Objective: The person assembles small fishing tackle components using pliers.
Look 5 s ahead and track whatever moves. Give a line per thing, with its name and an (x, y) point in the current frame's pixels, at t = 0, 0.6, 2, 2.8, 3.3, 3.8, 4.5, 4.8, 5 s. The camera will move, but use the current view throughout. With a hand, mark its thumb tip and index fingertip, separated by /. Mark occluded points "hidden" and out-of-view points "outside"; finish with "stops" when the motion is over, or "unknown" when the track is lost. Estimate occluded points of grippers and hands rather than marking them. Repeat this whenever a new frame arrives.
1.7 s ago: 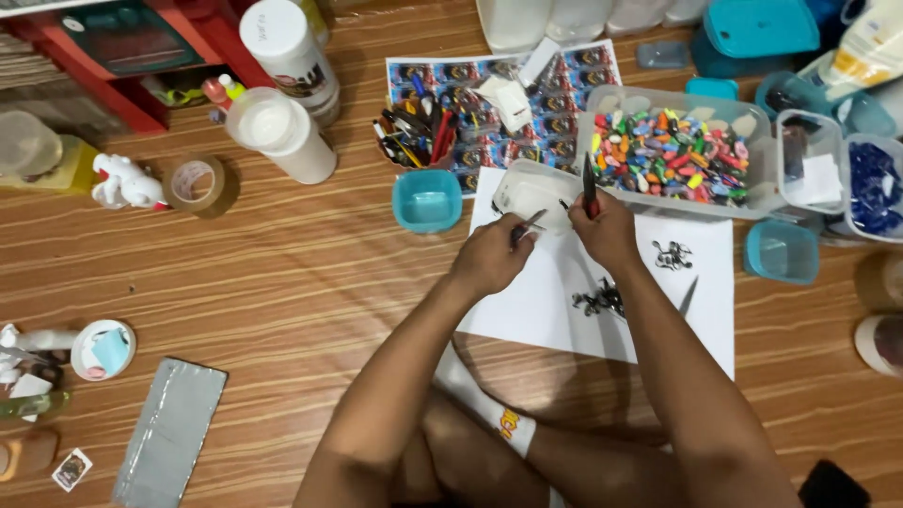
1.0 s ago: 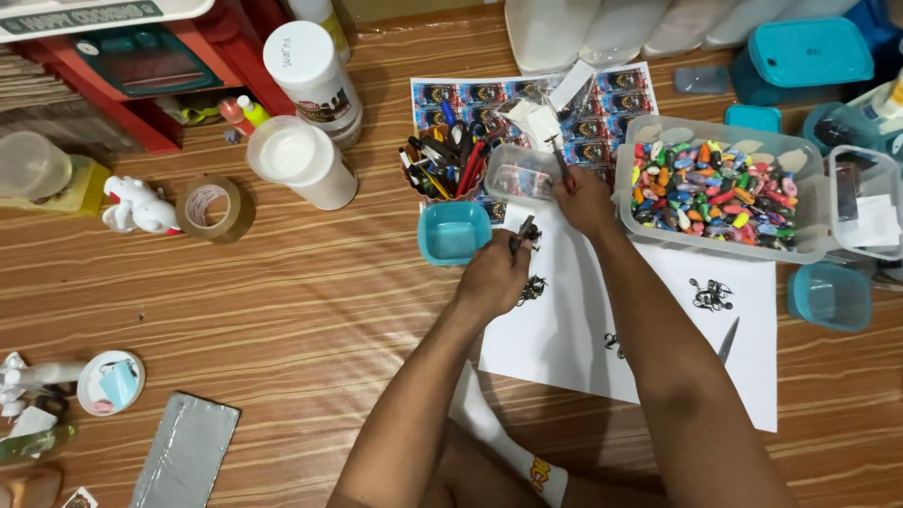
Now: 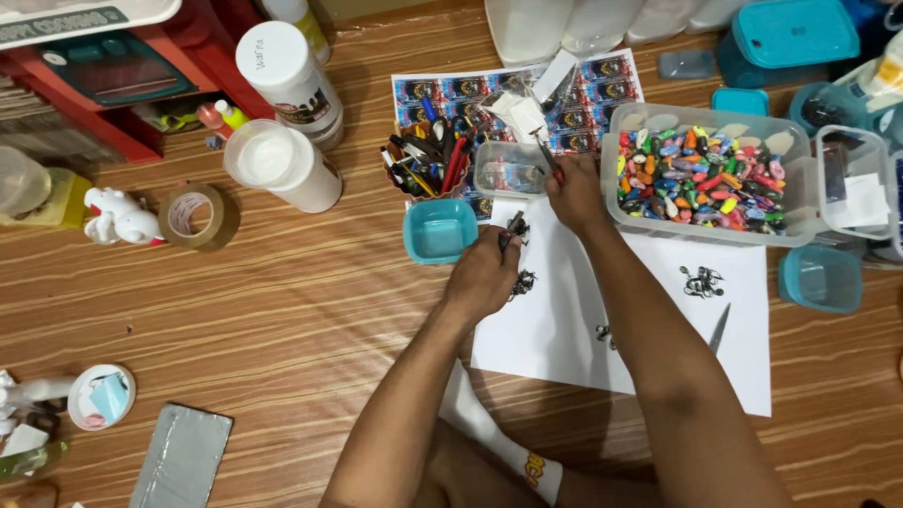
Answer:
small flat-nose pliers with red and black handles: (508, 233) (619, 305) (657, 323) (631, 300) (631, 303) (638, 304) stops
long-nose pliers with red handles: (552, 165) (713, 336) (732, 369) (656, 370) (653, 367) (655, 359) (666, 364) (658, 364) (669, 371)
small metal swivel clasp: hidden hidden (695, 333) (659, 309) (660, 311) (670, 308) (678, 308) (675, 308) (680, 317)
left hand: (516, 242)/(512, 248) (635, 317)/(618, 317) (668, 337)/(640, 333) (643, 309)/(608, 305) (644, 314)/(612, 307) (664, 309)/(625, 310) (676, 312)/(633, 311) stops
right hand: (550, 178)/(554, 174) (667, 331)/(672, 328) (690, 344)/(697, 352) (651, 389)/(669, 325) (647, 382)/(668, 320) (664, 368)/(671, 321) (677, 372)/(680, 318) (659, 380)/(682, 322) (664, 382)/(656, 339)

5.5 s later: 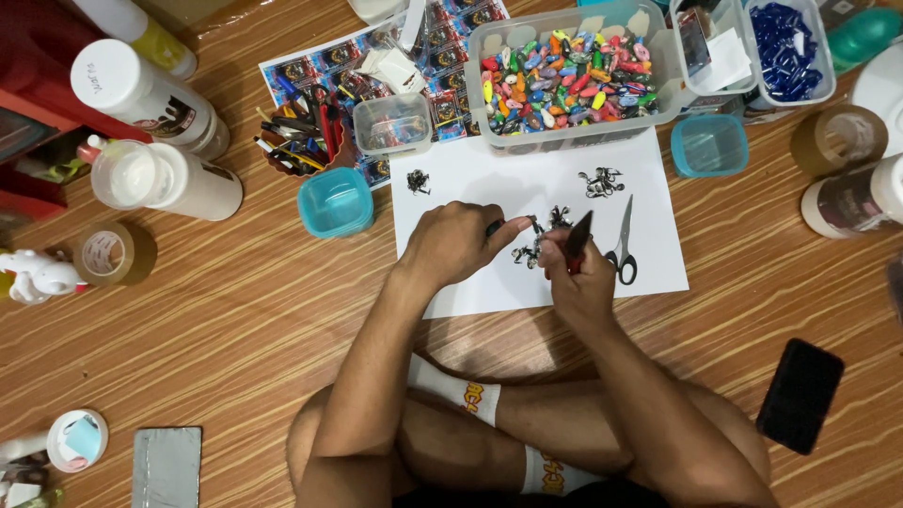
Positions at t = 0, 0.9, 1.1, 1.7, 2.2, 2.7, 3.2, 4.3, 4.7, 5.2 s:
small flat-nose pliers with red and black handles: (497, 226) (522, 209) (521, 214) (523, 225) (522, 220) (514, 221) (533, 238) (512, 203) stops
long-nose pliers with red handles: (576, 247) (605, 216) (605, 242) (596, 249) (589, 249) (576, 251) (593, 228) (569, 239) (519, 263) (582, 228)
small metal swivel clasp: (536, 227) (550, 218) (552, 215) (555, 220) (544, 219) (533, 220) (560, 235) hidden hidden hidden
left hand: (518, 226)/(496, 236) (544, 233)/(548, 210) (539, 232)/(547, 210) (542, 238)/(551, 212) (539, 239)/(552, 217) (528, 235)/(543, 219) (539, 253)/(540, 226) (516, 208)/(521, 221) (524, 215)/(519, 226) (529, 226)/(525, 222)
right hand: (548, 244)/(547, 240) (590, 233)/(586, 205) (605, 259)/(594, 226) (599, 265)/(578, 239) (586, 264)/(574, 241) (575, 260)/(566, 247) (570, 243)/(567, 232) (558, 251)/(556, 237) (524, 263)/(518, 252) (555, 240)/(553, 230)

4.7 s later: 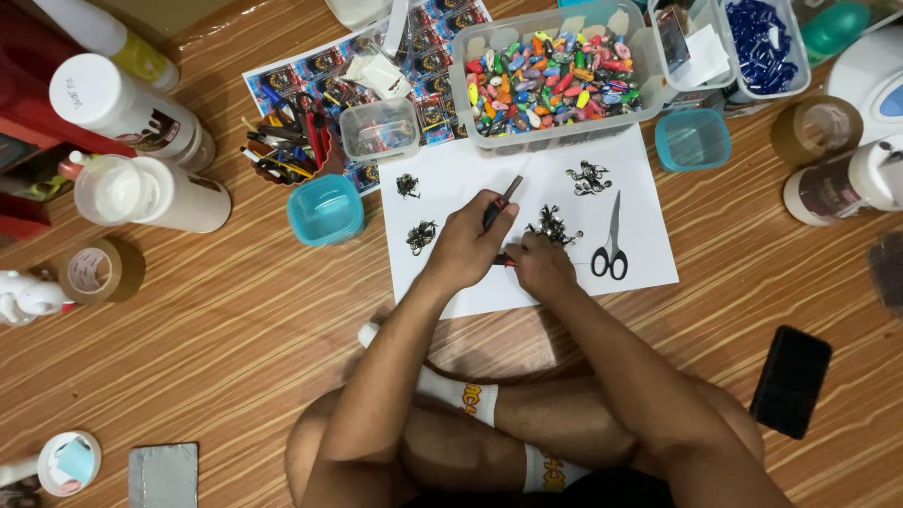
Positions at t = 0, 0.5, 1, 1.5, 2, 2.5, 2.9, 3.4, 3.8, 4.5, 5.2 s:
small flat-nose pliers with red and black handles: (499, 205) (503, 206) (516, 209) (516, 207) (513, 212) (516, 221) (514, 213) (513, 241) (511, 244) (500, 237) (479, 229)
long-nose pliers with red handles: (511, 260) (571, 222) (578, 227) (592, 224) (573, 236) (595, 230) (568, 253) (597, 257) (590, 264) (581, 242) (529, 283)
small metal swivel clasp: hidden (535, 225) (538, 234) (546, 237) (532, 245) (542, 239) (534, 245) (551, 239) (550, 241) (534, 235) (510, 227)
left hand: (512, 211)/(508, 222) (518, 221)/(513, 218) (532, 227)/(529, 229) (531, 220)/(526, 223) (531, 228)/(522, 228) (531, 235)/(523, 236) (535, 229)/(528, 230) (523, 244)/(522, 252) (520, 251)/(508, 258) (508, 247)/(492, 254) (488, 232)/(469, 243)
right hand: (516, 259)/(510, 248) (545, 235)/(543, 225) (547, 248)/(546, 231) (548, 246)/(562, 224) (530, 256)/(547, 238) (551, 247)/(564, 235) (534, 254)/(543, 253) (560, 244)/(564, 250) (556, 247)/(561, 254) (553, 247)/(553, 241) (528, 297)/(527, 235)

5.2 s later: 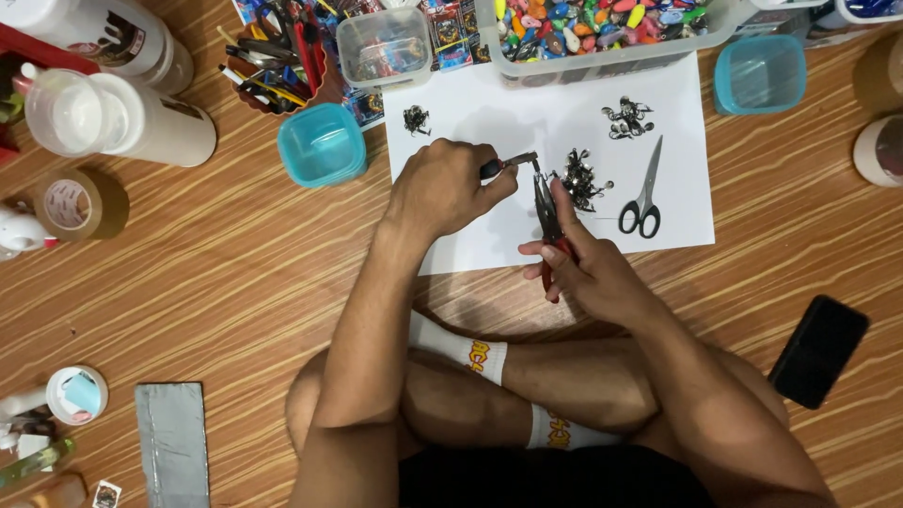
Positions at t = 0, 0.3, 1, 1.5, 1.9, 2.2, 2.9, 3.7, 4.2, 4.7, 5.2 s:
small flat-nose pliers with red and black handles: (498, 167) (501, 171) (505, 169) (503, 167) (502, 171) (514, 188) (546, 173) (542, 171) (539, 173) (541, 173) (535, 169)
long-nose pliers with red handles: (552, 233) (548, 232) (552, 230) (554, 225) (575, 219) (599, 212) (622, 184) (614, 203) (609, 205) (603, 207) (597, 208)
small metal swivel clasp: (536, 165) (538, 168) (547, 164) (545, 162) (543, 173) (553, 201) (576, 204) (565, 175) (561, 175) (558, 175) (553, 169)
left hand: (509, 171)/(485, 182) (517, 175)/(491, 182) (533, 170)/(498, 178) (532, 169)/(499, 174) (529, 171)/(496, 181) (540, 190)/(506, 201) (570, 190)/(566, 188) (557, 193)/(573, 169) (555, 192)/(573, 168) (554, 193)/(568, 171) (549, 187)/(566, 169)
right hand: (549, 249)/(555, 176) (544, 243)/(551, 179) (554, 235)/(560, 179) (561, 234)/(563, 178) (552, 236)/(548, 203) (563, 213)/(570, 209) (601, 189)/(594, 196) (618, 232)/(602, 191) (617, 231)/(600, 190) (609, 229)/(590, 197) (590, 227)/(583, 202)

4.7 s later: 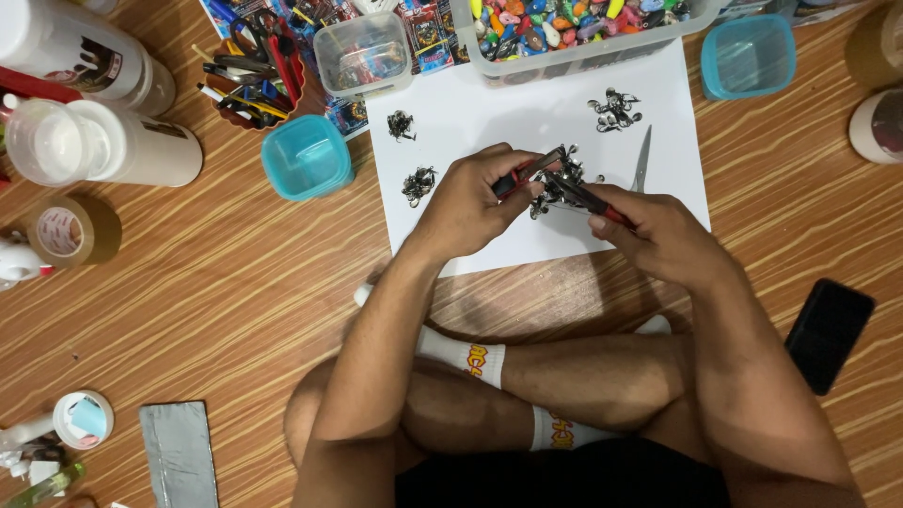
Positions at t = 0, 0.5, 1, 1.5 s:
long-nose pliers with red handles: (593, 203) (587, 204) (583, 201) (610, 192)
small metal swivel clasp: (543, 174) (538, 168) (537, 172) (563, 178)
left hand: (538, 193)/(551, 170) (533, 187)/(549, 168) (523, 191)/(531, 161) (557, 186)/(558, 178)
right hand: (599, 225)/(579, 193) (581, 223)/(572, 199) (589, 219)/(578, 198) (575, 201)/(576, 200)

